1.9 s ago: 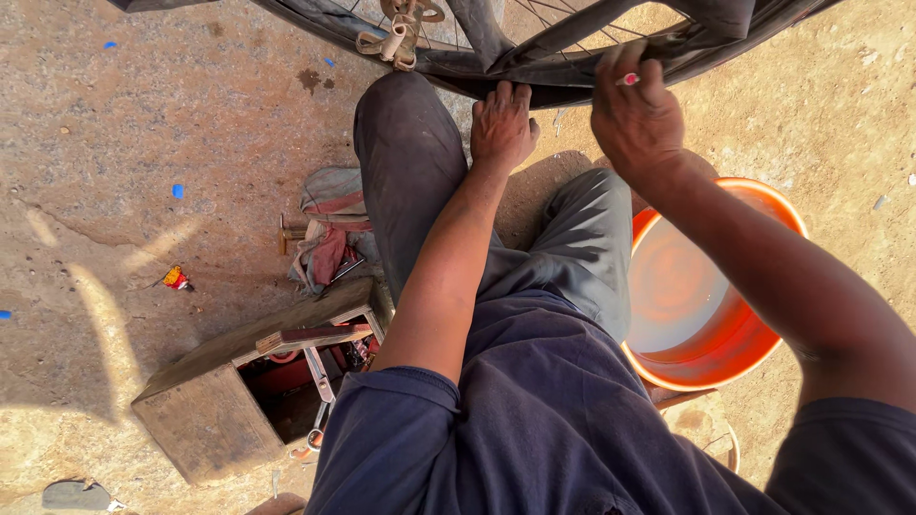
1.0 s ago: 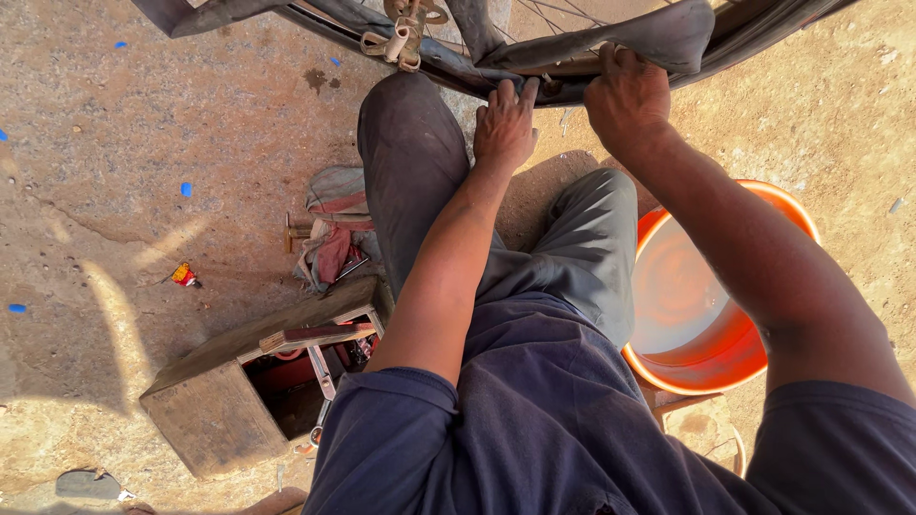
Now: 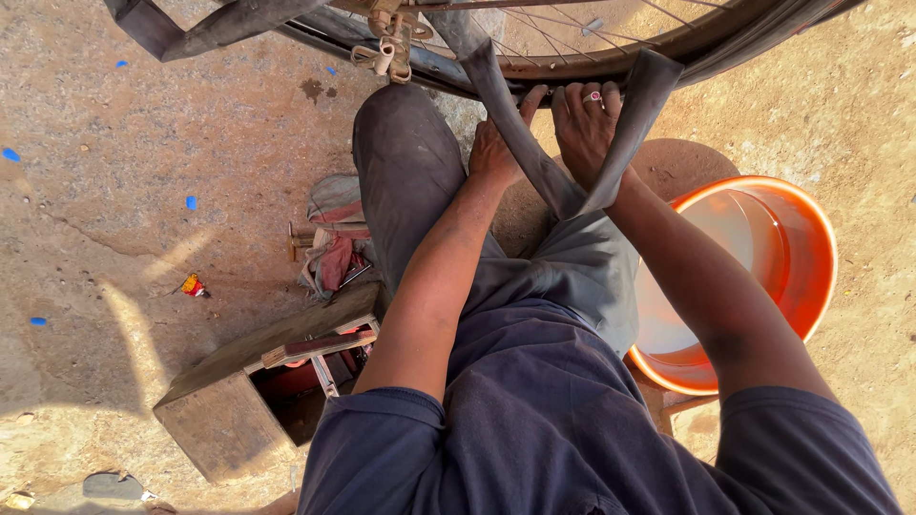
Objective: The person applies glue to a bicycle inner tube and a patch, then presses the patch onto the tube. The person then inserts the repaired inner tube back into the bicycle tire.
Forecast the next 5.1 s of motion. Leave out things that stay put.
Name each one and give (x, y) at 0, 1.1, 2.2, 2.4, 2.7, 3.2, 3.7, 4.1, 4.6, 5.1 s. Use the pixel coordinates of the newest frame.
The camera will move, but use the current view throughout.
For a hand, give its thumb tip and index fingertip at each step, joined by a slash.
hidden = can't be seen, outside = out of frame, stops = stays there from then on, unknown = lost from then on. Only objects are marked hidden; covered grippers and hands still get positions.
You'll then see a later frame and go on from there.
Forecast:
grey rubber inner tube: (527, 150) (509, 163) (501, 156) (503, 156) (519, 130) (502, 137) (512, 136) (514, 114) (502, 127) (498, 140)
spoked bicycle wheel with black tire: (565, 74) (584, 79) (574, 74) (574, 77) (576, 76) (565, 82) (568, 74) stops
grey and red cloth rag: (334, 237) (334, 237) (334, 237) (334, 237) (334, 237) (334, 237) (334, 237) (355, 225) (356, 256) (360, 254)
left hand: (534, 141)/(537, 88) (531, 130)/(537, 92) (527, 132)/(534, 90) (530, 130)/(536, 85) (540, 135)/(533, 81) (518, 125)/(519, 92) (460, 197)/(445, 193) (355, 199)/(316, 183) (372, 274)/(357, 267) (325, 208)/(314, 201)
right hand: (569, 117)/(567, 88) (558, 125)/(554, 89) (549, 125)/(553, 88) (540, 142)/(544, 111) (546, 116)/(546, 110) (544, 106)/(539, 103) (544, 99)/(544, 93) (548, 125)/(529, 122) (545, 159)/(535, 149) (542, 175)/(531, 163)

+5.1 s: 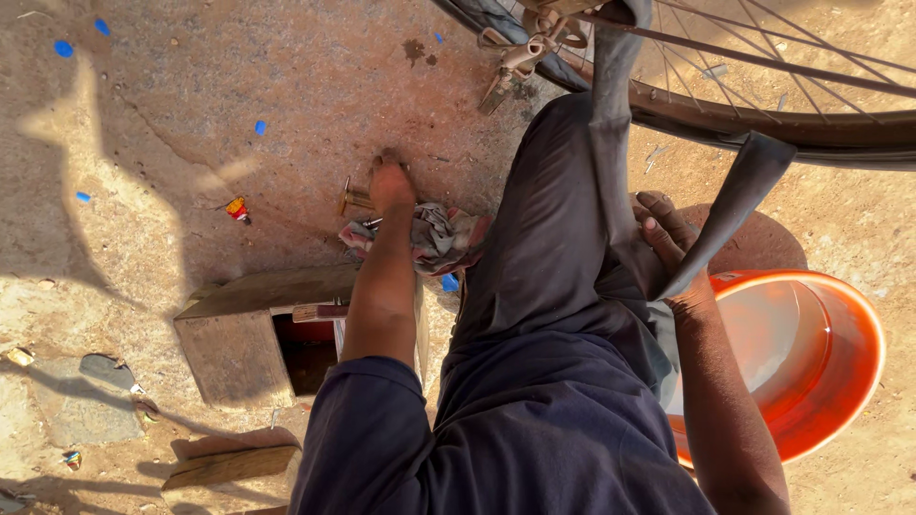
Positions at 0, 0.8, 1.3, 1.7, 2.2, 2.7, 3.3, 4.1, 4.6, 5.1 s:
grey rubber inner tube: (611, 164) (604, 176) (591, 109) (574, 120) (576, 109) (575, 110) (573, 105) (573, 103) (573, 104) (577, 118)
left hand: (399, 165)/(390, 154) (432, 132)/(425, 124) (684, 107)/(683, 96) (671, 91)/(667, 83) (672, 90)/(661, 86) (657, 98)/(661, 77) (654, 97)/(653, 80) (652, 93)/(645, 84) (652, 99)/(657, 92) (637, 138)/(667, 99)
right hand: (648, 218)/(636, 200) (647, 230)/(632, 209) (628, 247)/(615, 232) (618, 248)/(609, 243) (624, 244)/(614, 238) (622, 245)/(614, 239) (622, 248)/(617, 236) (627, 241)/(617, 230) (627, 241)/(617, 231) (620, 247)/(616, 233)

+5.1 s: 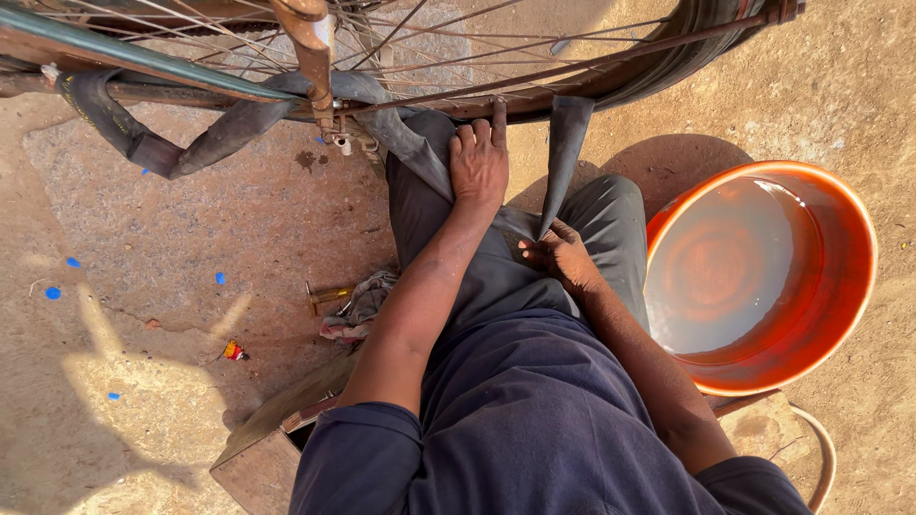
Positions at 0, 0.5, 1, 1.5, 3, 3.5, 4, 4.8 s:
grey rubber inner tube: (422, 157) (426, 160) (424, 160) (431, 192) (528, 153) (525, 137) (525, 136) (551, 89)
left hand: (493, 141)/(493, 100) (495, 143)/(482, 109) (497, 150)/(488, 108) (507, 228)/(492, 209) (511, 172)/(483, 127) (495, 150)/(479, 121) (489, 150)/(482, 123) (490, 148)/(459, 116)
right hand: (538, 232)/(533, 220) (541, 227)/(534, 219) (541, 228)/(534, 221) (538, 139)/(564, 115) (505, 146)/(488, 121) (525, 131)/(522, 122) (540, 132)/(534, 120) (555, 104)/(561, 90)

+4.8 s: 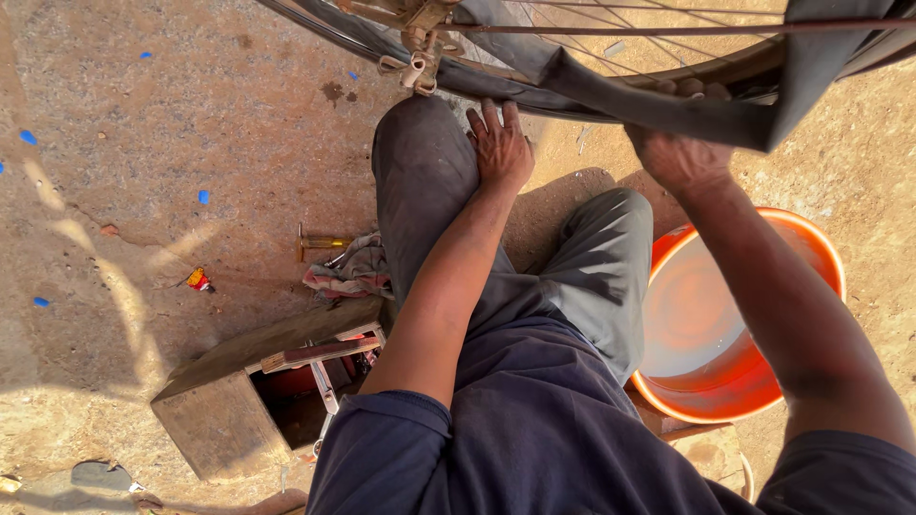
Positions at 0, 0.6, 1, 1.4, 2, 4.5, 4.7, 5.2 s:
grey rubber inner tube: (615, 100) (639, 115) (654, 118) (672, 120) (617, 122) (470, 9) stops
spoked bicycle wheel with black tire: (572, 100) (585, 116) (588, 132) (579, 125) (580, 122) (558, 107) (570, 99) (588, 102)
left hand: (530, 143)/(510, 103) (555, 146)/(545, 93) (619, 166)/(591, 104) (637, 171)/(614, 107) (561, 157)/(554, 117) (241, 37)/(192, 15) (521, 138)/(504, 100) (537, 142)/(548, 101)
right hand: (629, 113)/(638, 101) (616, 112)/(582, 123) (653, 130)/(624, 143) (584, 131)/(564, 138) (572, 181)/(579, 167) (591, 119)/(627, 114) (624, 104)/(639, 107) (623, 137)/(624, 106)

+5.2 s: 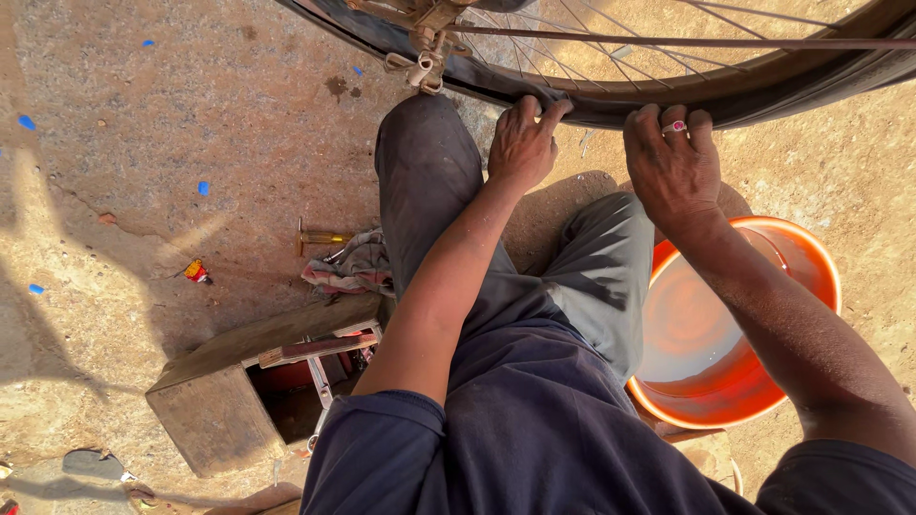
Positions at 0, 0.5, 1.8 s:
grey rubber inner tube: (501, 4) (501, 4) (474, 68)
spoked bicycle wheel with black tire: (601, 104) (588, 102) (581, 99)
left hand: (549, 143)/(563, 102) (559, 158)/(557, 104) (537, 105)/(525, 89)
right hand: (641, 142)/(644, 111) (615, 142)/(628, 110) (638, 128)/(637, 104)

